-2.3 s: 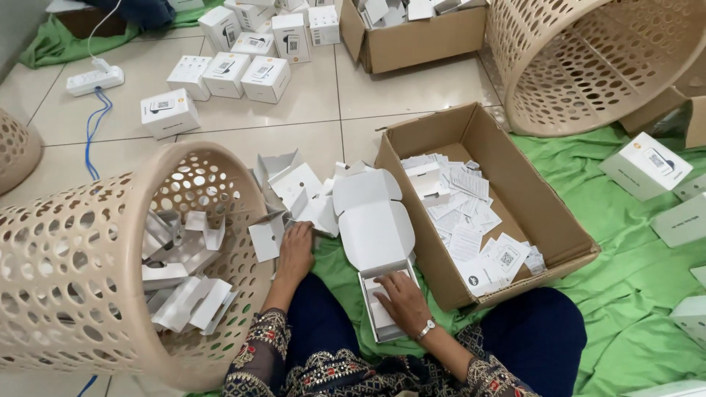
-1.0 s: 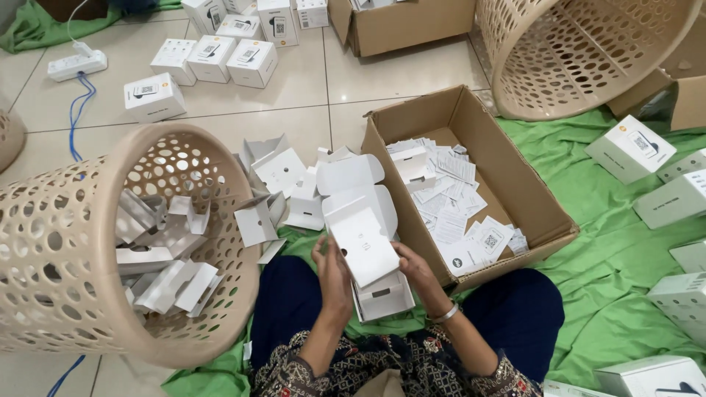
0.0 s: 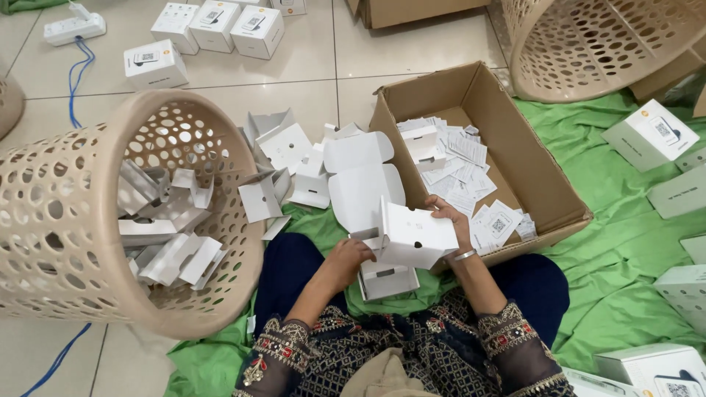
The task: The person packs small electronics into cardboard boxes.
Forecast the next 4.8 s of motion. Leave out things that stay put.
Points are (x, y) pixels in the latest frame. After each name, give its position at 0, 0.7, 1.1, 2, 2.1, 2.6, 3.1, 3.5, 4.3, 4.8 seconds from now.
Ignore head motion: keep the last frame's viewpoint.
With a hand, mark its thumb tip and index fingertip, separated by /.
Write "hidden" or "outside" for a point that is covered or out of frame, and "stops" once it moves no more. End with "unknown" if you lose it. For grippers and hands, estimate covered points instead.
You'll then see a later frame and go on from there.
white product box with hinged lid: (381, 270) (376, 258) (376, 241) (380, 233) (380, 231) (394, 228) (384, 245) (388, 245) (386, 234) (389, 234)
large white cardboard insert: (417, 235) (424, 241) (449, 285) (444, 294) stops
small white slotted cardboard insert: (385, 273) (385, 273) (385, 273) (388, 241) (387, 238) (402, 235) (424, 216) (426, 215) (391, 254) (392, 251)
left hand: (355, 259)/(372, 254) (360, 269)/(358, 271) (366, 265)/(366, 267) (357, 257)/(361, 260) (358, 253)/(361, 251) (362, 243)/(374, 243) (376, 263)/(375, 244) (381, 247)/(390, 230) (382, 261)/(373, 244) (364, 246)/(354, 243)
right hand: (435, 213)/(427, 201) (441, 219)/(434, 205) (431, 237)/(419, 231) (412, 260)/(404, 255) (413, 253)/(407, 249) (431, 249)/(425, 239) (447, 251)/(447, 243) (448, 250)/(449, 242) (408, 277)/(404, 269) (404, 273)/(402, 264)

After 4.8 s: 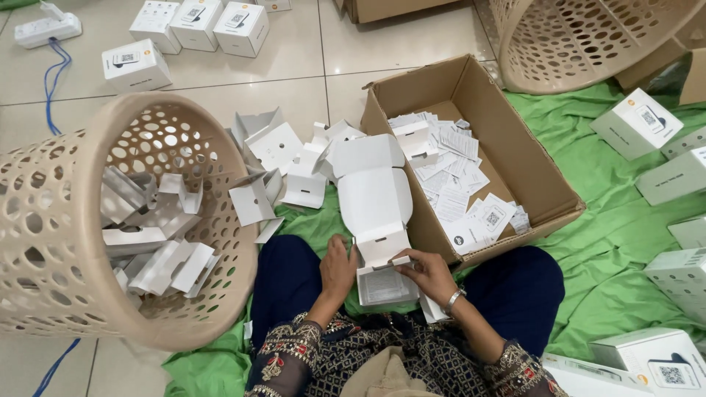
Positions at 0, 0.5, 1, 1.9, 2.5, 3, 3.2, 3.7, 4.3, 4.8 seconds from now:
white product box with hinged lid: (379, 232) (360, 231) (360, 228) (357, 223) (352, 220) (354, 219) (348, 225) (355, 216) stops
large white cardboard insert: (434, 309) (434, 309) (434, 309) (434, 309) (434, 309) (434, 309) (408, 299) (382, 264) (370, 252) (366, 255)
small white slotted cardboard insert: (383, 249) (368, 249) (364, 245) (372, 242) (366, 244) (366, 243) (366, 255) hidden hidden hidden
left hand: (355, 245)/(344, 242) (340, 252)/(337, 249) (339, 239)/(327, 237) (353, 254)/(356, 232) (352, 244)/(345, 241) (353, 245)/(350, 239) (355, 242)/(346, 237) (325, 252)/(342, 237) (343, 226)/(347, 230) (341, 232)/(345, 231)
right hand: (396, 270)/(393, 261) (385, 277)/(382, 265) (380, 257)/(377, 259) (384, 262)/(371, 258) (372, 273)/(379, 272) (375, 269)/(375, 261) (396, 245)/(389, 237) (414, 208)/(405, 206) (378, 196)/(372, 197) (379, 200)/(372, 203)

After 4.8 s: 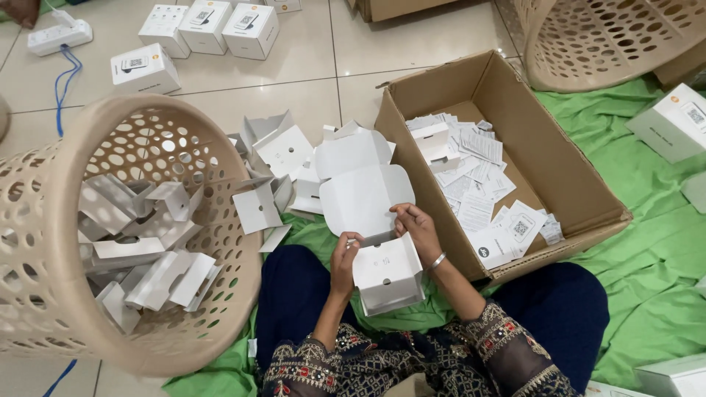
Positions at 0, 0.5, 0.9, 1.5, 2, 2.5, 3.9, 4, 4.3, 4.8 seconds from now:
white product box with hinged lid: (373, 228) (374, 225) (374, 227) (373, 227) (372, 227) (371, 226) (383, 226) (381, 224) (390, 228) (409, 263)
large white cardboard insert: (386, 269) (384, 270) (386, 271) (389, 265) (382, 270) (380, 264) (384, 250) (382, 249) (391, 255) (401, 258)
left hand: (358, 242)/(362, 241) (350, 241)/(359, 238) (351, 242)/(361, 239) (362, 245)/(368, 242) (363, 248)/(369, 243) (364, 243)/(367, 244) (346, 231)/(341, 229) (338, 227)/(335, 222) (354, 224)/(355, 213) (373, 249)/(372, 224)
right hand: (398, 208)/(391, 211) (403, 211)/(386, 219) (393, 218)/(381, 220) (386, 230)/(381, 225) (385, 296)/(372, 240) (388, 292)/(372, 251) (401, 264)/(372, 250) (399, 264)/(372, 250) (419, 240)/(442, 215) (464, 244)/(449, 236)

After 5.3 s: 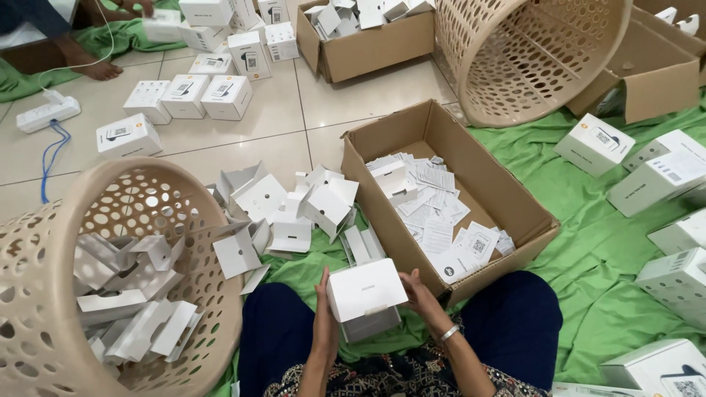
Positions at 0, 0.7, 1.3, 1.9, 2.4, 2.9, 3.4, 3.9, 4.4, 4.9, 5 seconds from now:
white product box with hinged lid: (366, 298) (370, 300) (369, 318) (363, 296) (362, 293) (355, 295) (358, 293) (358, 290) (351, 302) (320, 239) (266, 173)
left hand: (317, 285)/(324, 269) (330, 276)/(331, 265) (349, 301)/(334, 298) (327, 289)/(328, 282) (327, 282)/(327, 270) (325, 287)/(327, 272) (321, 290)/(327, 270) (354, 305)/(332, 274) (348, 325)/(335, 308) (266, 295)/(263, 285) (269, 303)/(267, 294)
right hand: (413, 270)/(393, 273) (401, 284)/(392, 279) (375, 301)/(383, 301) (394, 275)/(391, 266) (393, 273)/(382, 263) (385, 281)/(375, 264) (388, 282)/(380, 260) (380, 289)/(388, 267) (382, 286)/(378, 292) (318, 204)/(326, 212) (284, 132)/(293, 155)

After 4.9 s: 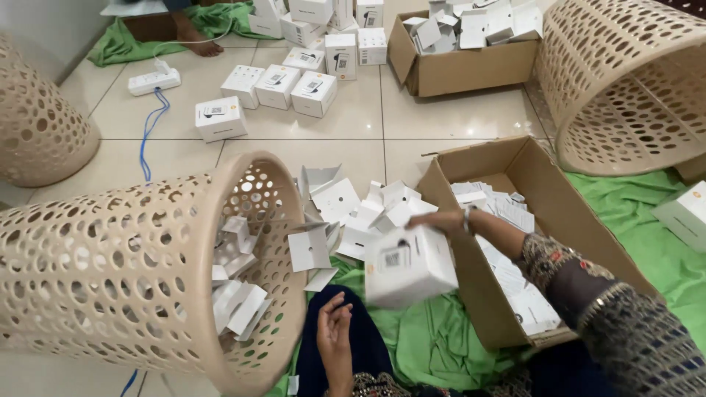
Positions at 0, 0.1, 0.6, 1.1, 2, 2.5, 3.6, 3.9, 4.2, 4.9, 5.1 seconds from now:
white product box with hinged lid: (408, 266) (365, 187) (275, 49) stops
folded white cardboard insert: (410, 212) (410, 212) (403, 231) (415, 260) hidden hidden (424, 247) (424, 247) (424, 247) hidden hidden
white product box with hinged lid: outside outside outside outside outside outside (436, 320) (450, 314) (446, 297) (416, 287) (426, 282)
left hand: (345, 310)/(342, 298) (342, 316)/(339, 306) (336, 322)/(331, 311) (429, 305)/(425, 297) outside (652, 359)/(625, 308) (395, 286)/(380, 277) (420, 291)/(400, 264) (448, 355)/(413, 280) (404, 250)/(376, 242) (449, 250)/(424, 228)
right hand: (409, 227)/(408, 234) (389, 149)/(387, 170) (374, 228)/(388, 189) (440, 298)/(438, 254) outside outside (486, 312)/(488, 309) (509, 305)/(491, 301) (495, 291)/(473, 278) (482, 297)/(476, 285) (518, 267)/(516, 259)

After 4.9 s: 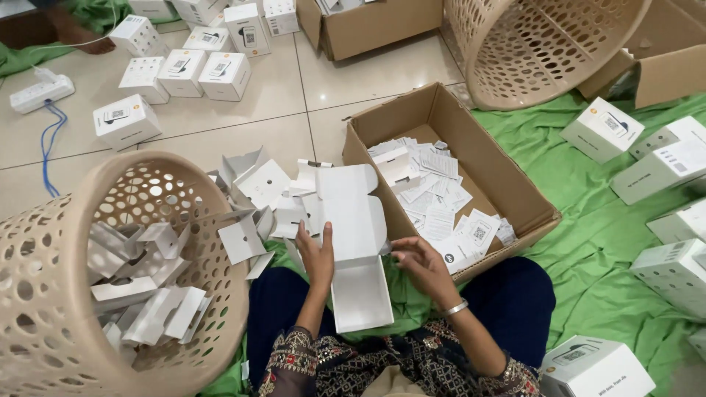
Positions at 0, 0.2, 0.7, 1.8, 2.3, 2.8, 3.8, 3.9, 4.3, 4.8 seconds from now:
white booklet with round logo: (451, 255) (451, 255) (451, 255) (435, 198) (440, 201) (420, 202) (430, 203) (428, 211) (423, 206) (413, 212)
bunch of white leaflets: hidden hidden hidden (456, 204) (462, 201) (467, 190) hidden hidden hidden hidden
white QR code card: (479, 232) (479, 232) (479, 232) hidden hidden hidden (456, 191) (439, 201) (423, 216) (411, 223)
left hand: (329, 225)/(304, 222) (363, 217)/(338, 202) (429, 211)/(423, 203) (436, 209)/(417, 204) (428, 207)/(419, 207) (403, 207)/(402, 206) (413, 210)/(411, 208) (416, 209)/(413, 206) (411, 208)/(415, 205) (407, 208)/(414, 211)
right hand: (400, 255)/(395, 244) (438, 218)/(436, 211) (443, 254)/(431, 212) (445, 212)/(449, 203) (456, 201)/(454, 197) (480, 193)/(481, 190) (471, 202)/(471, 199) (460, 208)/(456, 201) (455, 210)/(457, 193) (431, 273)/(420, 268)

